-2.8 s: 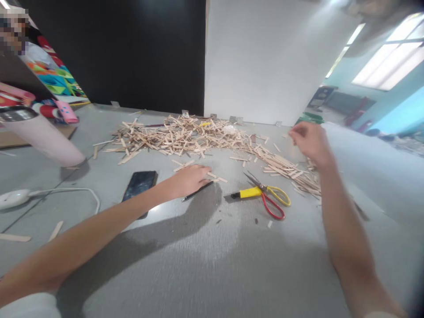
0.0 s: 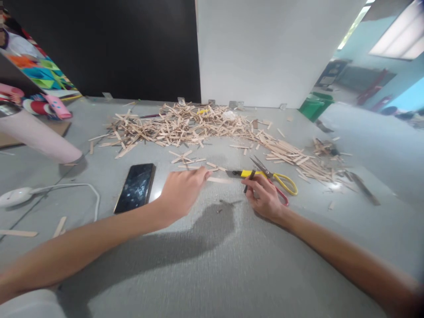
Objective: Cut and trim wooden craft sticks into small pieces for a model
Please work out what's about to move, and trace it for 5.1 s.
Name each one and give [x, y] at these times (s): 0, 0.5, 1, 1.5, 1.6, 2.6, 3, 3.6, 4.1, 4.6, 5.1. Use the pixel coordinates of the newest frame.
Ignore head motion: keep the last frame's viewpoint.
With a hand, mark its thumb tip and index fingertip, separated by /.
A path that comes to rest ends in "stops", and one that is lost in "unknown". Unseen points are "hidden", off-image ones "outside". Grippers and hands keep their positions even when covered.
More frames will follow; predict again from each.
wooden craft stick: [219, 180] [213, 190] [211, 185] [222, 185] [224, 188] [231, 222] [207, 175] [230, 212] [228, 212] stops
black pen: [249, 182] [248, 182] [248, 182] [247, 182] [247, 182] [247, 181] [247, 181] [260, 185] [266, 196] [255, 200] [259, 198]
left hand: [205, 174]/[199, 180] [206, 172]/[211, 167] [208, 183]/[206, 190] [205, 170]/[211, 171] [210, 167]/[204, 178] [200, 221]/[214, 218] [201, 189]/[202, 183] [212, 207]/[215, 210] [231, 241]/[230, 229] [226, 242]/[227, 230] [226, 241]/[226, 228]
right hand: [250, 187]/[241, 184] [249, 187]/[240, 184] [249, 187]/[240, 184] [248, 188]/[240, 184] [248, 188]/[239, 184] [249, 187]/[239, 183] [249, 187]/[239, 183] [249, 182]/[247, 182] [236, 201]/[242, 208] [228, 206]/[240, 215] [229, 202]/[243, 209]

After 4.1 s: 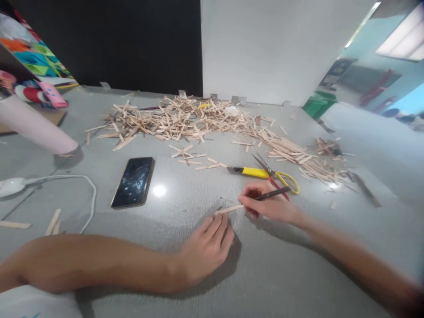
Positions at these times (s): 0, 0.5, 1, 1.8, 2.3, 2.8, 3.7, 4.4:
wooden craft stick: [229, 209] [227, 210] [228, 207] [237, 213] [239, 211] [238, 208] [237, 204] [232, 204]
black pen: [268, 194] [257, 199] [262, 196] [268, 183] [269, 182] [278, 182] [267, 190] [260, 197]
left hand: [231, 238]/[229, 227] [226, 239]/[227, 228] [225, 238]/[226, 226] [229, 241]/[234, 229] [230, 242]/[235, 226] [202, 183]/[212, 159] [235, 244]/[237, 216] [235, 247]/[235, 217]
right hand: [237, 198]/[243, 206] [228, 203]/[241, 213] [230, 199]/[244, 207] [261, 167]/[233, 188] [263, 164]/[232, 171] [272, 163]/[230, 184] [234, 197]/[243, 200] [232, 197]/[246, 207]

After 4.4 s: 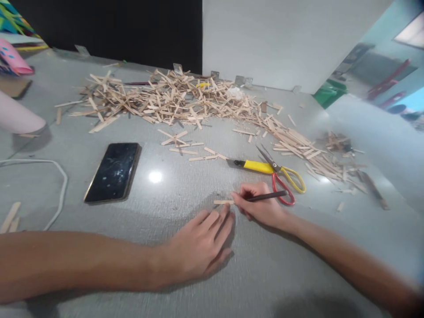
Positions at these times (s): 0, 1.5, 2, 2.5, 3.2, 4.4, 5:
black pen: [263, 197] [261, 197] [274, 190] [262, 197] stops
right hand: [230, 195]/[245, 207] [230, 196]/[246, 209] [234, 190]/[245, 195] [229, 199]/[245, 209] stops

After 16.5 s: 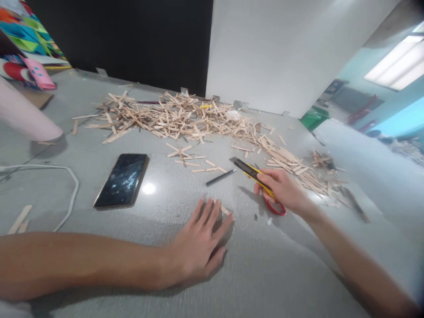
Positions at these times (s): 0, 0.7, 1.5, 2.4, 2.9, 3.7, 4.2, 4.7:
yellow utility knife: [256, 177] [262, 181] [269, 210] [265, 208] stops
left hand: [221, 248]/[233, 218] [221, 248]/[233, 217] [226, 253]/[235, 219] [233, 256]/[236, 218] [237, 287]/[233, 260] [236, 291]/[220, 262] [227, 267]/[236, 256] [228, 284]/[219, 257]
right hand: [254, 173]/[258, 186] [252, 182]/[261, 174] [234, 205]/[233, 205] [233, 203]/[229, 205] stops

